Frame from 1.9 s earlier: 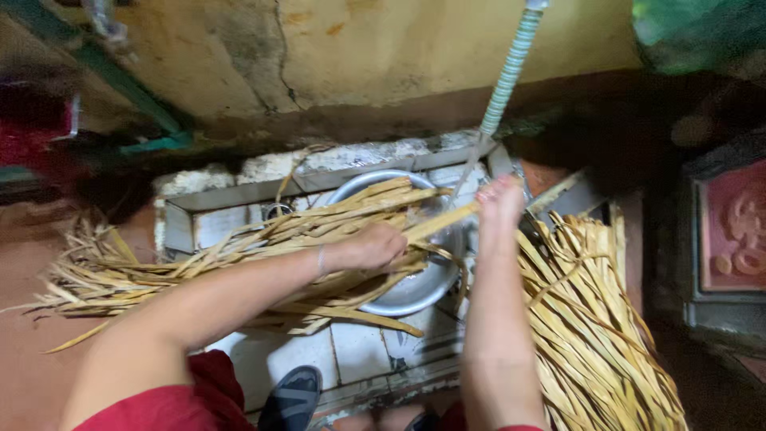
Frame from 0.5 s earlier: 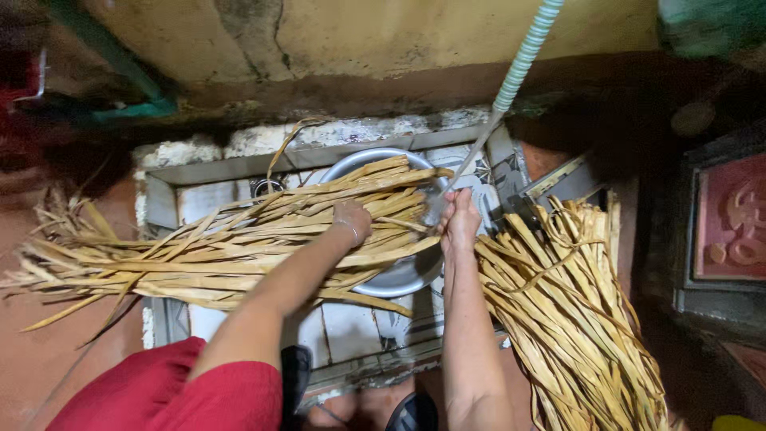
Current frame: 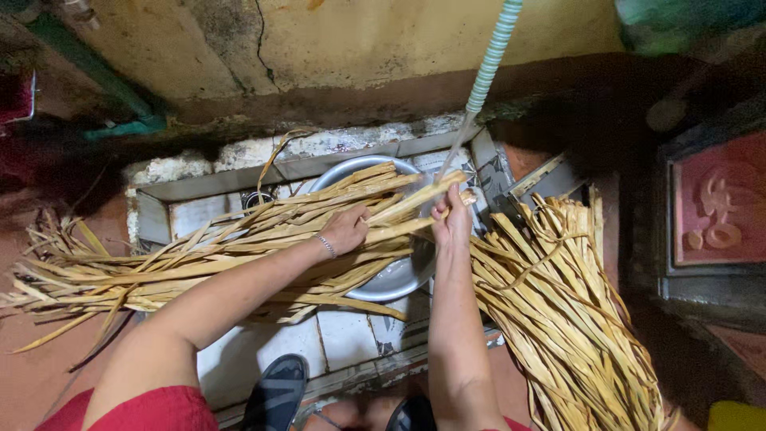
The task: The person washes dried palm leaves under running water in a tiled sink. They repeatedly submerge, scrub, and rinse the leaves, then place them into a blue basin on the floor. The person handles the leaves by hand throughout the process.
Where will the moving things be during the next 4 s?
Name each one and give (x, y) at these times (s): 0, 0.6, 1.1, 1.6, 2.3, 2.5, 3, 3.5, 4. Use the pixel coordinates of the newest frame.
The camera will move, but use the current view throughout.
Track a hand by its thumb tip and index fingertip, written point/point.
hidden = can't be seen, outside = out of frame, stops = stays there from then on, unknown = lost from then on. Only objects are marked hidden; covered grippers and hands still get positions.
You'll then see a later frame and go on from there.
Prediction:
small bunch of dried palm leaves: (383, 227) (389, 213) (402, 200) (352, 226) (377, 240) (419, 264) (404, 321) (352, 261) (353, 242)
left hand: (370, 224)/(372, 219) (446, 175)/(439, 170) (404, 206)/(395, 215) (308, 242)/(295, 248) (171, 270)/(170, 268) (206, 234)/(207, 225) (379, 231)/(375, 227) (330, 243)/(326, 244) (390, 175)/(391, 168)
right hand: (456, 181)/(448, 183) (450, 160)/(433, 158) (469, 139)/(463, 145) (517, 162)/(522, 155) (572, 179)/(574, 179) (498, 186)/(501, 192) (413, 208)/(406, 225) (441, 182)/(423, 176) (418, 152)/(406, 144)

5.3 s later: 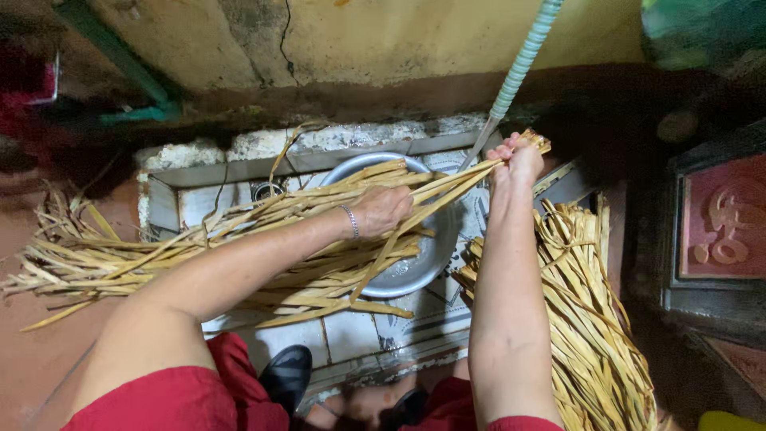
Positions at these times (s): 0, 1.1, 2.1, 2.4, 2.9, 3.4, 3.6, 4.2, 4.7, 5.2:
small bunch of dried palm leaves: (407, 221) (466, 197) (523, 232) (491, 214) (467, 215) (455, 269) (508, 281) outside outside outside
left hand: (411, 209)/(401, 208) (428, 234)/(437, 150) (481, 169)/(478, 166) (486, 166)/(478, 158) (373, 182)/(365, 166) (383, 229)/(400, 184) (376, 230)/(387, 193) (371, 248)/(385, 219) (368, 245)/(379, 219) (352, 246)/(367, 219)
right hand: (513, 134)/(517, 130) (595, 117)/(568, 118) (579, 165)/(602, 156) (486, 176)/(495, 165) (499, 169)/(505, 161) (470, 188)/(496, 184) (587, 222)/(576, 257) outside outside outside

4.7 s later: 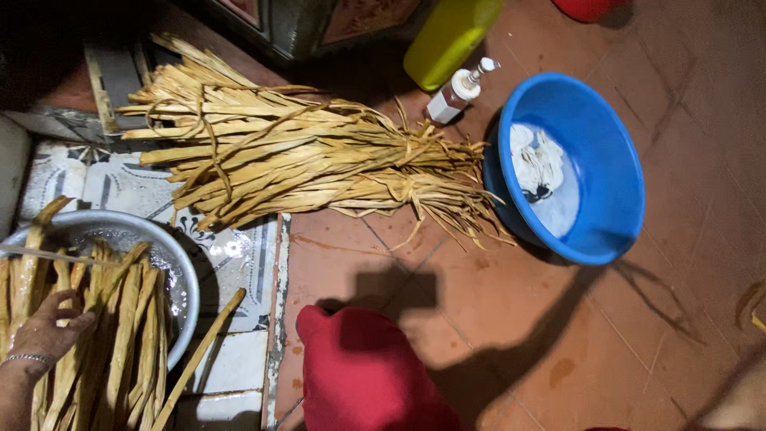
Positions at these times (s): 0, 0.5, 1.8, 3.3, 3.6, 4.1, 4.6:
small bunch of dried palm leaves: hidden hidden outside (31, 255) (55, 250) (67, 287) (115, 313)
left hand: (106, 307)/(78, 283) (100, 327)/(72, 299) outside (34, 213)/(60, 229) (55, 276)/(51, 281) outside (6, 381)/outside
right hand: (729, 214)/(738, 220) (518, 202)/(521, 195) (20, 240)/(69, 260) outside (43, 45)/(28, 43) outside outside

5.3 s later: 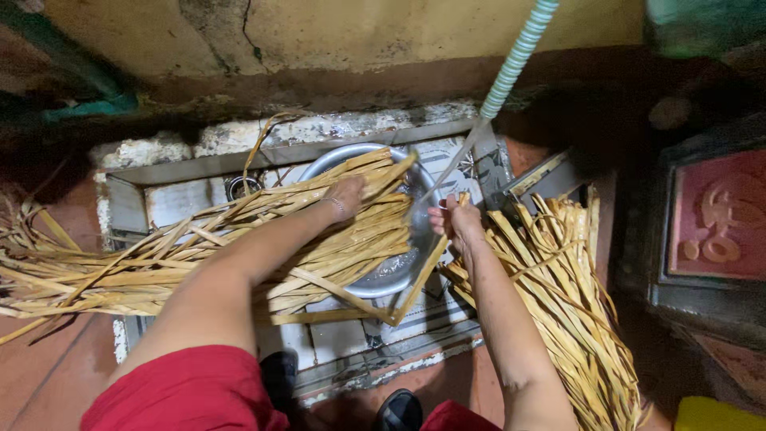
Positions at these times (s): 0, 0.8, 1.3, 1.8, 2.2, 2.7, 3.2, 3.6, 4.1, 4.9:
small bunch of dried palm leaves: (383, 315) (398, 328) (380, 231) (403, 230) (410, 225) (410, 211) (400, 224) (408, 214) (379, 228) (382, 214)
left hand: (369, 190)/(368, 183) (369, 225)/(377, 214) (395, 224)/(392, 189) (448, 182)/(451, 192) (468, 169)/(460, 178) (449, 180)/(438, 194) (353, 244)/(347, 248) (231, 235)/(242, 220) (317, 204)/(319, 187) (368, 201)/(371, 193)
right hand: (449, 194)/(440, 203) (435, 189)/(422, 203) (441, 165)/(448, 144) (468, 162)/(450, 162) (469, 147)/(450, 145) (476, 127)/(478, 138) (597, 176)/(576, 170) (603, 183)/(578, 178) (436, 162)/(433, 177) (464, 169)/(450, 169)

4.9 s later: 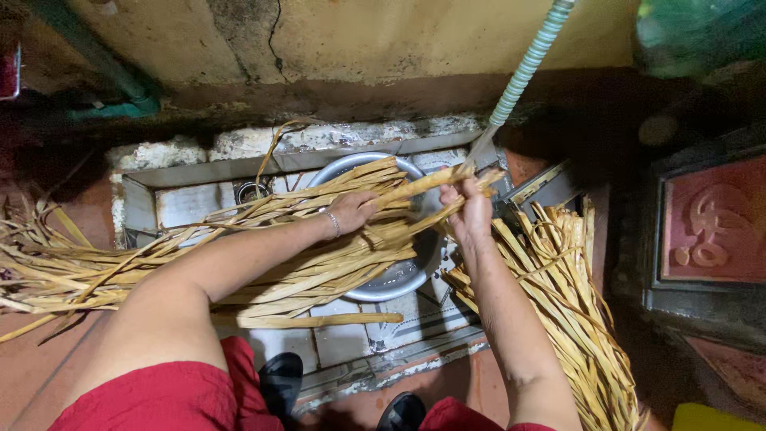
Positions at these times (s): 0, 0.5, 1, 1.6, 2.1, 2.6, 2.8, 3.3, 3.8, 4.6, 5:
small bunch of dried palm leaves: (389, 218) (416, 214) (418, 202) (419, 197) (426, 208) (432, 220) (435, 216) (432, 214) (436, 195) (443, 196) (442, 185)
left hand: (376, 205)/(378, 198) (399, 191)/(397, 177) (394, 168)/(396, 165) (406, 168)/(405, 162) (421, 190)/(421, 176) (440, 220)/(444, 210) (441, 216)/(444, 206) (444, 179)/(444, 181) (401, 193)/(403, 181) (415, 180)/(417, 177) (430, 178)/(422, 169)
right hand: (468, 176)/(454, 176) (452, 196)/(460, 175) (447, 210)/(442, 195) (437, 206)/(434, 200) (444, 207)/(442, 207) (440, 214)/(440, 202) (441, 214)/(440, 200) (447, 202)/(444, 195) (491, 201)/(498, 199) (473, 206)/(469, 210) (456, 207)/(455, 207)

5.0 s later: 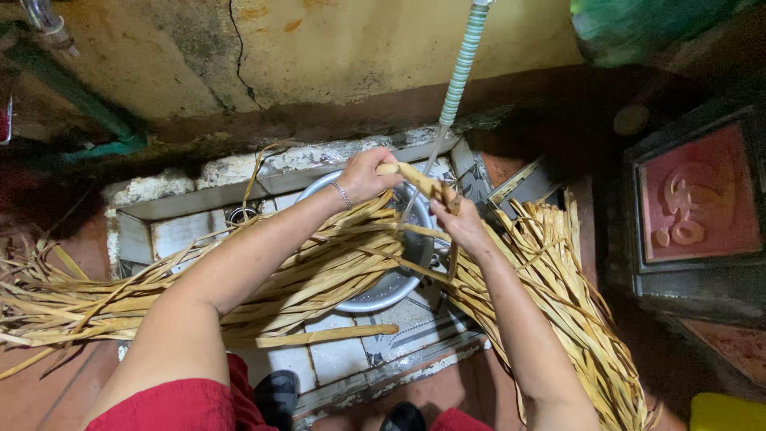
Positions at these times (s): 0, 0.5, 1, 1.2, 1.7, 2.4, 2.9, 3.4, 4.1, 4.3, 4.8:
small bunch of dried palm leaves: (413, 186) (414, 204) (415, 213) (416, 208) (410, 203) (407, 233) (392, 220) (400, 233) (394, 232) (405, 217) (408, 223)
left hand: (400, 180)/(392, 172) (410, 190)/(402, 202) (422, 204)/(431, 190) (425, 195)/(425, 187) (412, 168)/(409, 167) (409, 198)/(423, 191) (384, 214)/(381, 172) (431, 164)/(426, 170) (434, 184)/(427, 201) (430, 195)/(424, 215) (396, 233)/(388, 252)
right hand: (429, 205)/(429, 206) (437, 203)/(430, 194) (424, 205)/(423, 193) (432, 195)/(425, 181) (419, 182)/(417, 172) (463, 175)/(434, 181) (429, 148)/(429, 149) (438, 150)/(428, 149) (447, 144)/(446, 148) (459, 135)/(456, 143) (521, 148)/(512, 153)

